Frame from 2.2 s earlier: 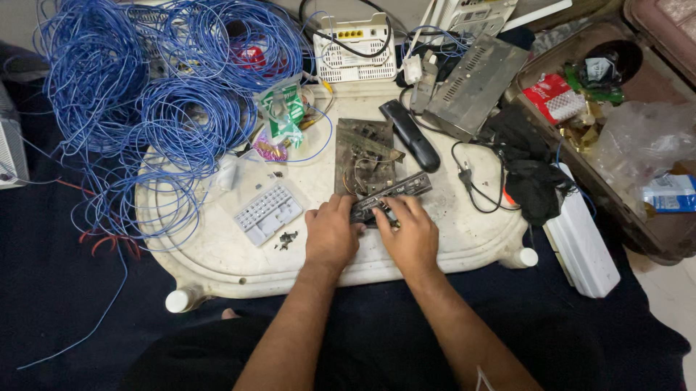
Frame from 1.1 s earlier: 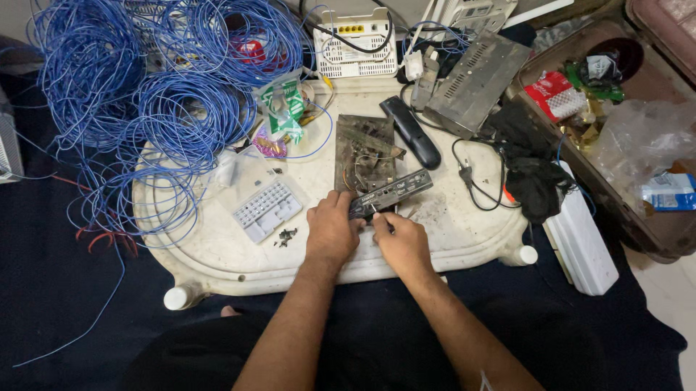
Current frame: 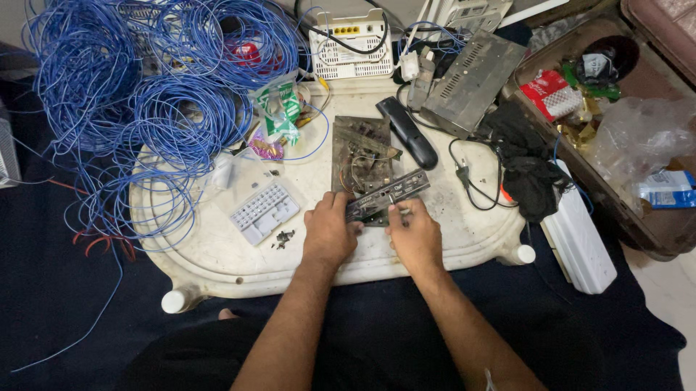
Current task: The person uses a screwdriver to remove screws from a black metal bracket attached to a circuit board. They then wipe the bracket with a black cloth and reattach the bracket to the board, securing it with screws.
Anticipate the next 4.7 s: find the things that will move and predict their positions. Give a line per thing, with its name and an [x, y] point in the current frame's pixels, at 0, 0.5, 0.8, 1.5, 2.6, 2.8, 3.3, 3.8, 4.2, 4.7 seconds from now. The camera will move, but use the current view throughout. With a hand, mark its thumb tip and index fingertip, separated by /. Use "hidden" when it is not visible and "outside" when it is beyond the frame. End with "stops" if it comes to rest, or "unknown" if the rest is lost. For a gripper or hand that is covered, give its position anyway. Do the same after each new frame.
long black bracket: [386, 194] [384, 196] [388, 193] [391, 191] [355, 168] [361, 174] [371, 177] [366, 175] [341, 176] [341, 175]
green-handled screwdriver: [400, 215] [413, 210] [437, 203] [454, 208] [442, 204] [438, 205] [428, 209] [403, 221] [393, 225] [389, 226]
left hand: [361, 228]/[351, 199] [357, 229]/[351, 196] [363, 225]/[353, 196] [362, 221]/[355, 193] [345, 192]/[356, 193] [341, 187]/[365, 199] [351, 196]/[366, 188] [346, 193]/[356, 185] [330, 195]/[343, 184] [334, 195]/[342, 188]
right hand: [390, 209]/[396, 210] [435, 199]/[428, 175] [433, 190]/[446, 178] [444, 190]/[448, 183] [421, 193]/[407, 196] [417, 196]/[406, 198] [401, 203]/[397, 206] [373, 226]/[370, 224] [368, 230]/[368, 227] [363, 232]/[363, 227]

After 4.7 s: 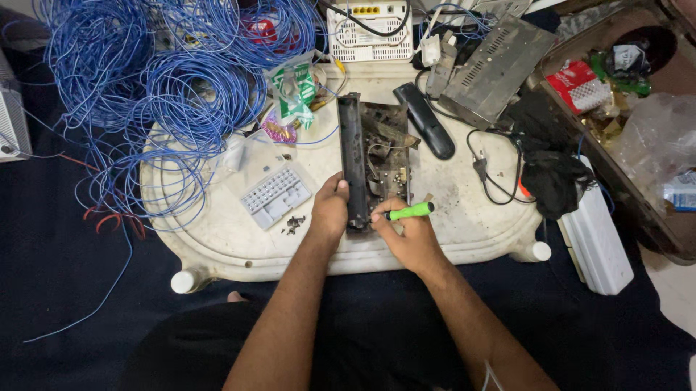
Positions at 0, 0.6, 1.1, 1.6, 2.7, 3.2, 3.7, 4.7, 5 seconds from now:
green-handled screwdriver: [401, 214] [394, 214] [391, 215] [394, 212] [394, 211] [388, 211] [379, 213] stops
left hand: [345, 181]/[354, 173] [343, 182]/[344, 172] [340, 182]/[343, 174] [339, 183]/[341, 175] [341, 184]/[340, 177] [364, 234]/[344, 187] [364, 238]/[349, 211] stops
right hand: [374, 219]/[375, 215] [370, 220]/[377, 209] [372, 214]/[370, 208] [384, 209]/[389, 203] [383, 211]/[390, 204] [376, 214]/[385, 198] [373, 217]/[371, 195] stops

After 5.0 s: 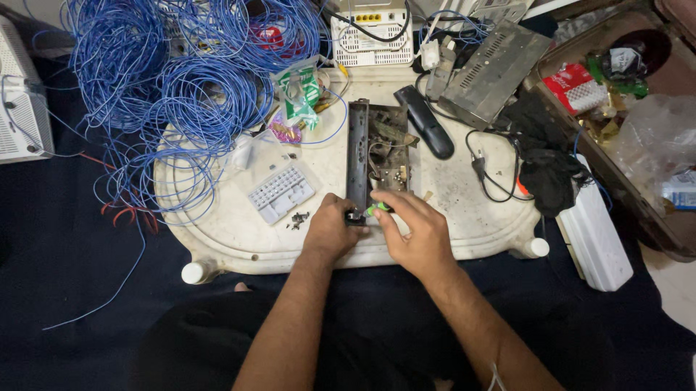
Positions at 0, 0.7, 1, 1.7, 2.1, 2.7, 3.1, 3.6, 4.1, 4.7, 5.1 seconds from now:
right hand: [375, 211]/[375, 192] [375, 215]/[371, 193] [387, 207]/[379, 188] [378, 208]/[379, 190] [384, 220]/[368, 200] [380, 206]/[387, 174] [380, 211]/[386, 207] [371, 213]/[383, 191] stops

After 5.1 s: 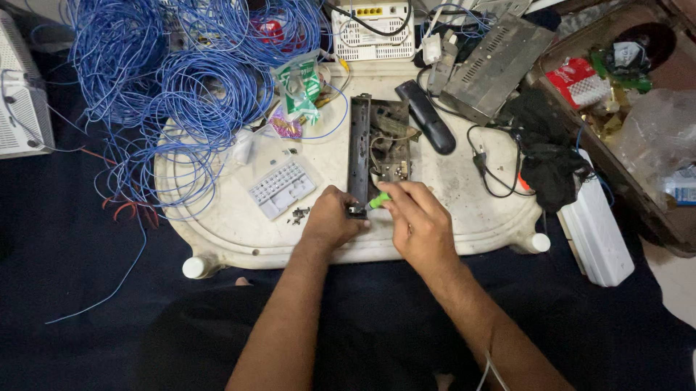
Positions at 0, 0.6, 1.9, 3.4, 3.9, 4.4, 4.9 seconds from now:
right hand: [386, 201]/[380, 183] [384, 197]/[386, 179] [371, 212]/[374, 198] [378, 203]/[385, 181] [378, 202]/[376, 184] [378, 196]/[384, 169] [361, 215]/[366, 204]

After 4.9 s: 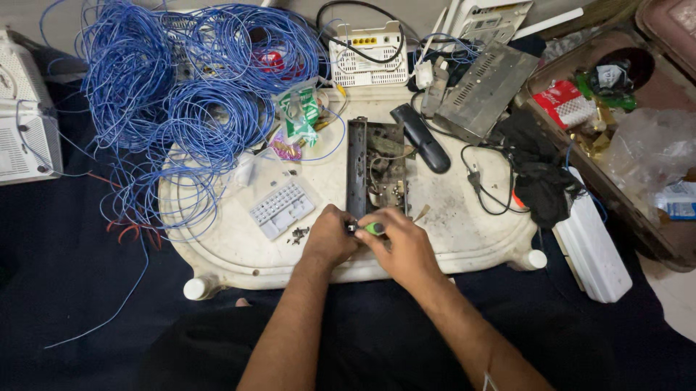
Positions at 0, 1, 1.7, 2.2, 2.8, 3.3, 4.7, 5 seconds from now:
long black bracket: [357, 176] [357, 176] [366, 173] [344, 165] [352, 194] [355, 181] stops
green-handled screwdriver: [372, 228] [376, 223] [382, 221] [440, 201] [449, 195] [394, 215] [391, 212] [387, 208]
dusty circuit board: [381, 177] [381, 177] [381, 177] [398, 181] [425, 189] stops
left hand: [363, 240]/[354, 224] [367, 244]/[353, 225] [366, 245]/[354, 225] [361, 233]/[344, 216] [360, 264]/[354, 226] [364, 247]/[358, 225] stops
right hand: [358, 234]/[363, 223] [366, 230]/[372, 219] [371, 228]/[384, 230] [431, 209]/[443, 212] [440, 183]/[428, 185] [381, 216]/[388, 213] [377, 214]/[385, 210] [377, 217]/[391, 184]

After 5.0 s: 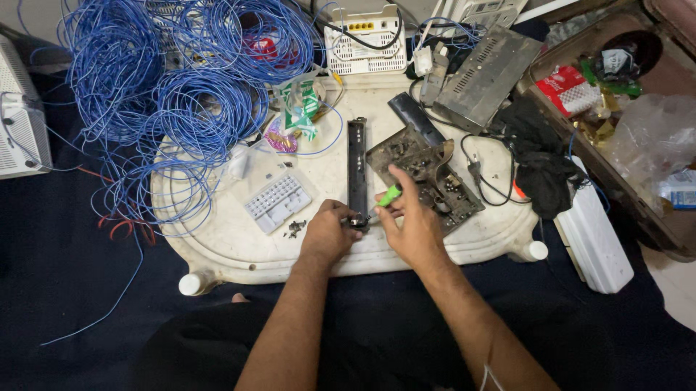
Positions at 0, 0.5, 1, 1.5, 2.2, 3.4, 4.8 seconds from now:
right hand: [376, 210]/[389, 176] [388, 200]/[385, 179] [381, 204]/[384, 183] [394, 201]/[388, 185] [400, 204]/[390, 201] [369, 227]/[367, 219] [406, 184]/[398, 179]

